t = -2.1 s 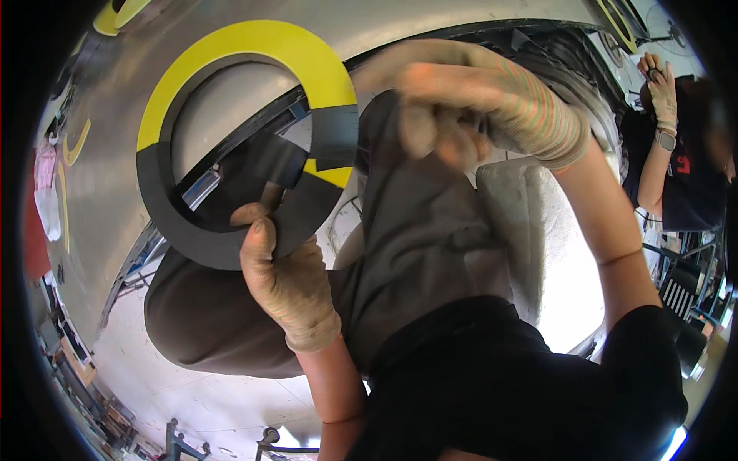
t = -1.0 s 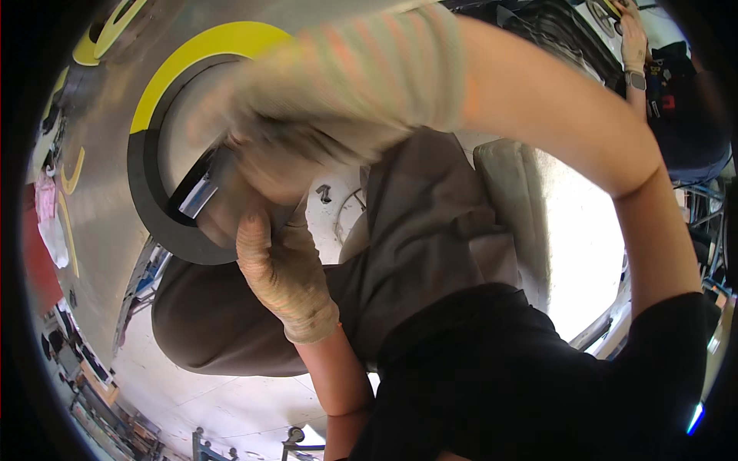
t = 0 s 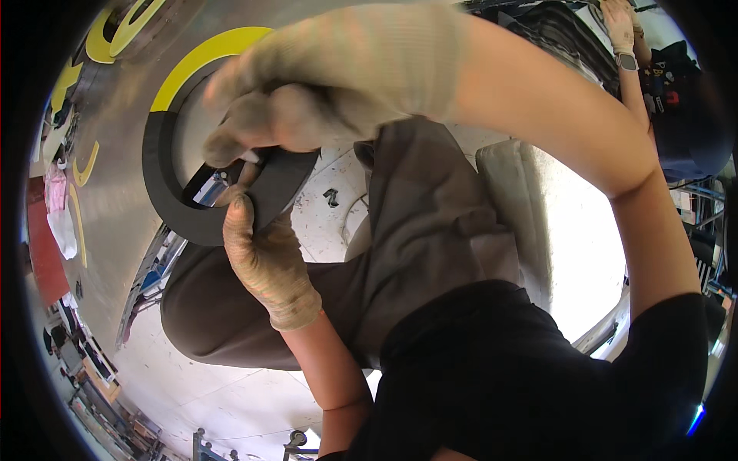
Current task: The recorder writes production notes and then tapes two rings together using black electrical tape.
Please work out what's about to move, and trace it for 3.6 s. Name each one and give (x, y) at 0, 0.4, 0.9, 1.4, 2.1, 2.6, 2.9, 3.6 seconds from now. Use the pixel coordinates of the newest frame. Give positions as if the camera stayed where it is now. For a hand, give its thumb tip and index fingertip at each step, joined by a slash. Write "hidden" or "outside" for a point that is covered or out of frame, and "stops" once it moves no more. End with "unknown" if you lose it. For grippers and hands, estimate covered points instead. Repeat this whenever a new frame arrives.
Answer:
yellow ring wrapped in black tape: (235, 136) (242, 134) (227, 133) (252, 125) (236, 133) (248, 127) (238, 127) (243, 144)
roll of black electrical tape: (256, 148) (272, 145) (245, 139) (292, 144) (250, 145) (264, 136) (270, 133) (258, 170)
left hand: (232, 203)/(244, 177) (227, 214)/(237, 186) (252, 199)/(255, 166) (257, 214)/(257, 181) (230, 214)/(241, 183) (238, 206)/(253, 181) (247, 213)/(257, 167) (250, 232)/(253, 190)
right hand: (242, 139)/(217, 157) (329, 177)/(300, 162) (261, 91)/(265, 125) (327, 174)/(309, 150) (276, 144)/(272, 137) (338, 196)/(349, 182) (314, 132)/(293, 126) (278, 149)/(276, 181)

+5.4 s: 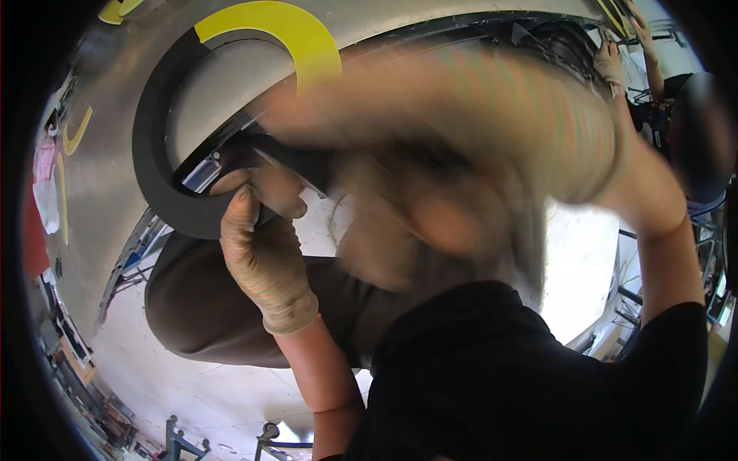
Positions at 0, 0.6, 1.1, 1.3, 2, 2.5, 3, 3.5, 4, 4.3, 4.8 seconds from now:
yellow ring wrapped in black tape: (238, 120) (246, 124) (228, 124) (258, 117) (250, 106) (262, 118) (258, 110) (268, 115) (259, 108) (243, 113) (253, 116)
roll of black electrical tape: (294, 161) (275, 134) (356, 183) (296, 129) (294, 127) (292, 126) (273, 111) (297, 135) (287, 118) (366, 163) (286, 133)
left hand: (234, 208)/(245, 180) (250, 214)/(253, 183) (213, 213)/(216, 179) (230, 208)/(237, 171) (247, 181)/(257, 143) (247, 209)/(260, 164) (278, 195)/(272, 154) (248, 206)/(256, 168) (278, 189)/(275, 154) (249, 196)/(244, 171) (256, 215)/(253, 188)
right hand: (340, 188)/(304, 167) (377, 128)/(350, 138) (371, 207)/(391, 226) (333, 159)/(336, 148) (286, 116)/(230, 124) (331, 141)/(298, 127) (316, 79)/(282, 112) (327, 159)/(301, 127) (375, 98)/(315, 100) (381, 176)/(397, 209) (368, 117)/(319, 120)

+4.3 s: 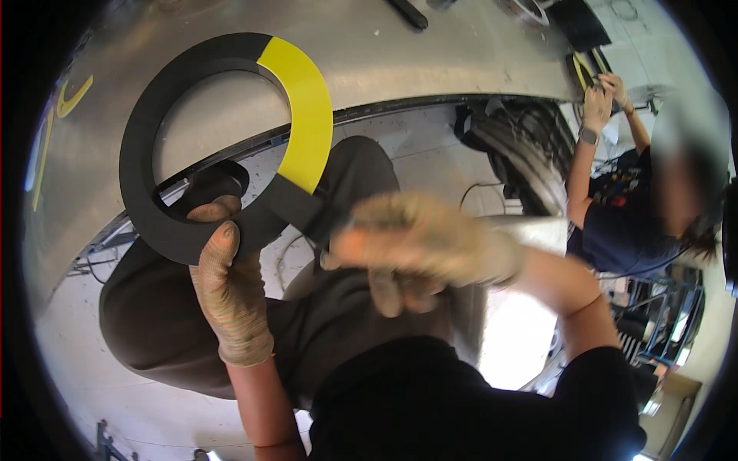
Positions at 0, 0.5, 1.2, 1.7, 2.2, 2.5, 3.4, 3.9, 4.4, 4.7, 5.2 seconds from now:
yellow ring wrapped in black tape: (226, 149) (235, 155) (224, 154) (235, 150) (241, 140) (233, 143) (214, 162) (225, 146) (317, 181) (223, 147) (240, 123)
roll of black electrical tape: (329, 228) (262, 182) (210, 186) (256, 167) (259, 152) (313, 234) (228, 161) (310, 257) (301, 217) (293, 165) (251, 102)
left hand: (218, 233)/(215, 205) (222, 253)/(221, 224) (192, 250)/(204, 210) (196, 245)/(214, 193) (229, 219)/(239, 188) (203, 221)/(213, 209) (212, 237)/(220, 206) (187, 229)/(200, 203) (196, 248)/(195, 245) (240, 185)/(199, 183) (249, 165)/(189, 156)
right hand: (341, 246)/(349, 271) (337, 184)/(292, 173) (257, 194)/(254, 198) (288, 198)/(259, 152) (281, 163)/(269, 194) (327, 264)/(330, 258) (242, 170)/(228, 193) (321, 291)/(317, 281) (391, 120)/(338, 162) (305, 104)/(333, 147) (263, 11)/(291, 32)

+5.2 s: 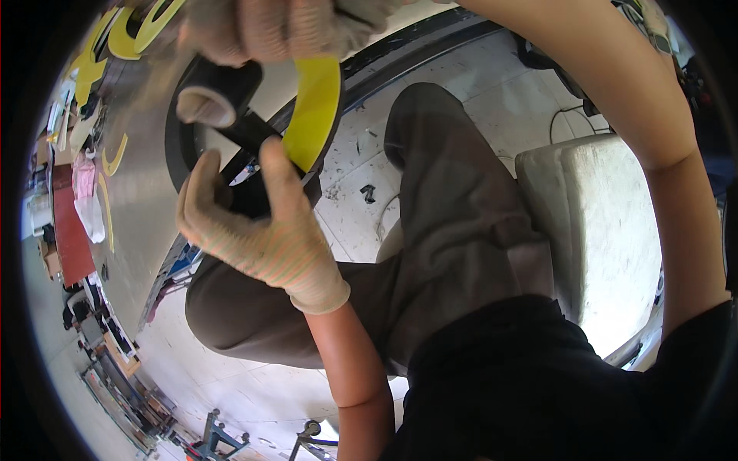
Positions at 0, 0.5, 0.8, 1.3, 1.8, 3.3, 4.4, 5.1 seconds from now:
yellow ring wrapped in black tape: (251, 109) (259, 110) (257, 114) (260, 113) (268, 89) (268, 97) (258, 129) (255, 129)
roll of black electrical tape: (217, 92) (314, 171) (354, 193) (370, 204) (333, 222) (353, 217) (303, 148) (235, 158)
left hand: (275, 142)/(215, 156) (244, 193)/(297, 159) (240, 179)/(284, 152) (247, 182)/(295, 161) (216, 224)/(226, 203) (329, 348)/(327, 314) (244, 199)/(280, 171) (254, 194)/(273, 156)
right hand: (190, 26)/(205, 28) (280, 173)/(303, 215) (372, 213)/(411, 246) (380, 221)/(396, 238) (362, 268)/(360, 268) (392, 262)/(371, 231) (334, 169)/(325, 153) (320, 126)/(322, 151)

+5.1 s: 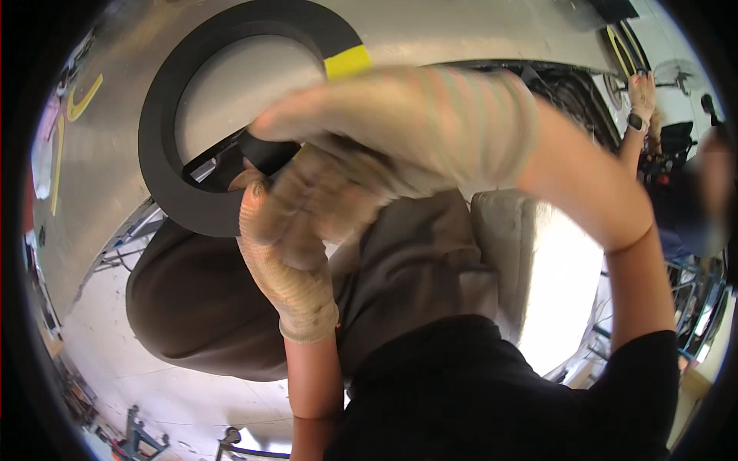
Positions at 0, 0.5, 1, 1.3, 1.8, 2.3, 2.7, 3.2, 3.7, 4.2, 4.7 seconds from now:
yellow ring wrapped in black tape: (256, 118) (262, 125) (268, 119) (276, 117) (263, 121) (269, 119) (262, 118) (276, 116) (272, 126) (282, 111) (277, 133)
roll of black electrical tape: (268, 150) (288, 138) (286, 139) (285, 140) (282, 143) (302, 146) (296, 132) (366, 198) (303, 139) (368, 186) (304, 163)
left hand: (243, 194)/(261, 153) (241, 193)/(260, 173) (258, 200)/(274, 163) (270, 192)/(291, 163) (248, 199)/(265, 171) (241, 208)/(257, 178) (274, 207)/(279, 170) (264, 203)/(272, 171) (276, 210)/(279, 176) (274, 186)/(277, 165) (254, 226)/(261, 194)
right hand: (415, 156)/(359, 170) (326, 179)/(312, 149) (338, 170)/(274, 137) (354, 193)/(354, 182) (446, 132)/(392, 127) (327, 191)/(324, 177) (409, 138)/(351, 123) (364, 220)/(373, 220) (434, 145)/(392, 154) (367, 209)/(370, 214) (444, 156)/(389, 159)

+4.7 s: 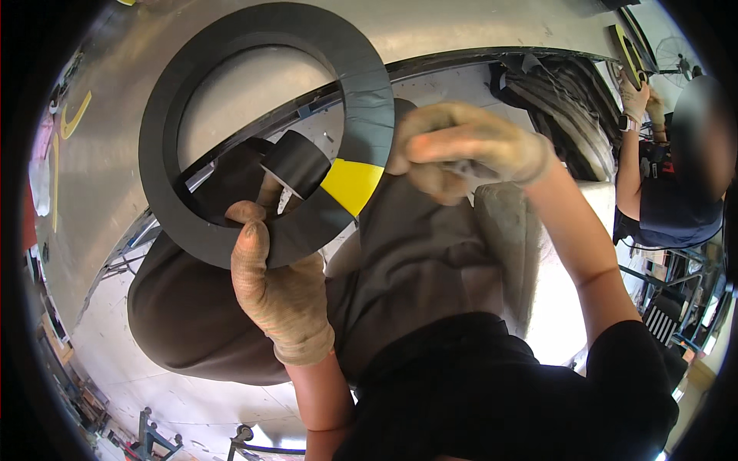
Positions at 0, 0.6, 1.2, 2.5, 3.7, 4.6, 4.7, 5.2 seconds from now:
yellow ring wrapped in black tape: (266, 135) (267, 129) (256, 135) (242, 137) (243, 132) (244, 124) (242, 111) (249, 92)
roll of black electrical tape: (295, 164) (357, 217) (285, 153) (297, 193) (380, 208) (318, 164) (310, 158) hidden
left hand: (247, 230)/(253, 197) (221, 213)/(243, 194) (269, 222)/(264, 187) (233, 224)/(236, 188) (204, 227)/(216, 200) (236, 207)/(251, 167) (214, 218)/(228, 179) (329, 184)/(291, 142)
right hand: (441, 152)/(386, 155) (360, 235)/(359, 227) (409, 138)/(376, 133) (360, 245)/(331, 208) (375, 253)/(389, 248) (323, 160)/(277, 129) (339, 186)/(299, 173) (334, 177)/(334, 189)

